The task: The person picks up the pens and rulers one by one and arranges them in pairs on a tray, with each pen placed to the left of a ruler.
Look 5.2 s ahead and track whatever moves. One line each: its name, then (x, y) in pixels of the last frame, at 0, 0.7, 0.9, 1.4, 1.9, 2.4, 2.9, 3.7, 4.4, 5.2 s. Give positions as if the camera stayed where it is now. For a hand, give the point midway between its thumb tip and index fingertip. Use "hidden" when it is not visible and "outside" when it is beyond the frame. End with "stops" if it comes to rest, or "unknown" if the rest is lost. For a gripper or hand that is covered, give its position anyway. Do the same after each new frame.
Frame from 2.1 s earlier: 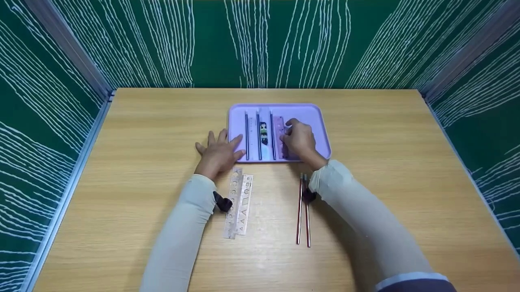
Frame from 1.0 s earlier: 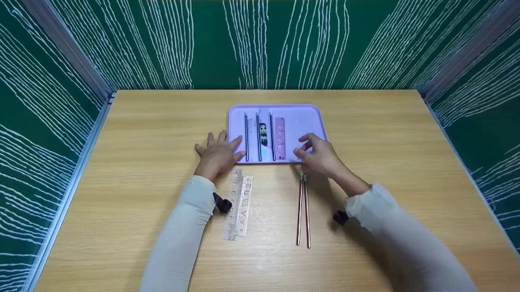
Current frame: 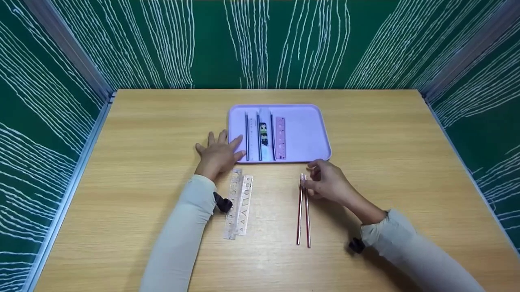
red metallic pencil: (307, 211) (309, 212) (308, 211) (313, 209) (315, 206) (313, 197) (308, 177) (301, 159) (295, 142) (291, 135)
right hand: (315, 174) (316, 187) (317, 187) (317, 185) (319, 183) (317, 175) (314, 155) (309, 140) (305, 124) (302, 117)

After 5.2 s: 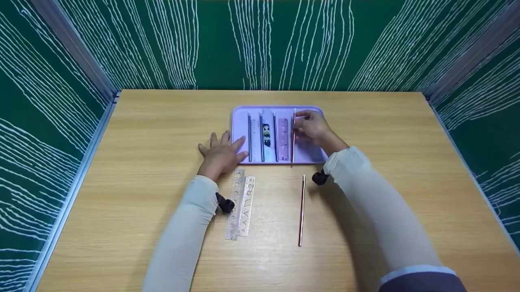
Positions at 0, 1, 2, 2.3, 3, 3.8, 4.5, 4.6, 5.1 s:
right hand: (305, 119) (304, 126) (296, 132) (284, 145) (266, 171) (259, 185) stops

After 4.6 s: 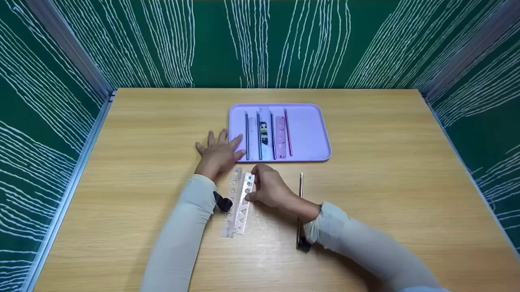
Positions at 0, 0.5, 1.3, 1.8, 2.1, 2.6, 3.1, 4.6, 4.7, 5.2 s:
clear stencil ruler: (245, 204) (246, 205) (253, 204) (253, 205) (253, 205) (255, 205) (261, 205) (296, 172) (298, 169) (299, 162)
right hand: (259, 186) (260, 185) (265, 183) (265, 184) (265, 183) (266, 182) (272, 183) (313, 150) (315, 148) (316, 143)

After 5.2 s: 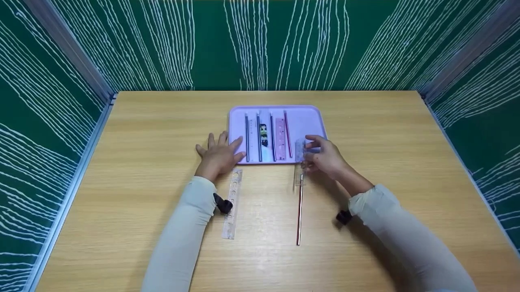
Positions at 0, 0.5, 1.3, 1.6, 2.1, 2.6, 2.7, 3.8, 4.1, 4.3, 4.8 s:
clear stencil ruler: (299, 164) (298, 153) (297, 137) stops
right hand: (316, 145) (315, 137) (313, 123) (311, 123) (312, 125) (311, 124) (310, 125) (309, 155) (309, 166) (309, 170) (309, 179)

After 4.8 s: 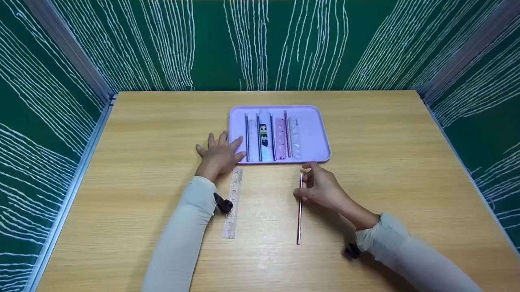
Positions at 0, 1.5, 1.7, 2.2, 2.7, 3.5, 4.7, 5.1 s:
red metallic pencil: (300, 209) (302, 210) (304, 211) (306, 209) (308, 199) (310, 194) (314, 184) (313, 169)
right hand: (308, 178) (309, 196) (309, 196) (310, 195) (314, 185) (316, 180) (320, 170) (320, 156)

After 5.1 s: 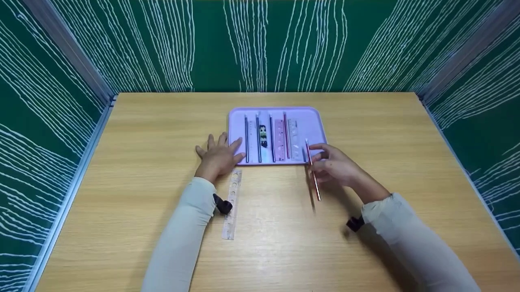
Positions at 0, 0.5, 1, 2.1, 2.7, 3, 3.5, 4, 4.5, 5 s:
red metallic pencil: (313, 170) (308, 159) (307, 154) (306, 151) (304, 140) (304, 138) (301, 137) (300, 137) (299, 131) (299, 131)
right hand: (319, 157) (317, 146) (317, 143) (316, 138) (314, 129) (313, 126) (311, 128) (312, 128) (292, 141) (267, 167)

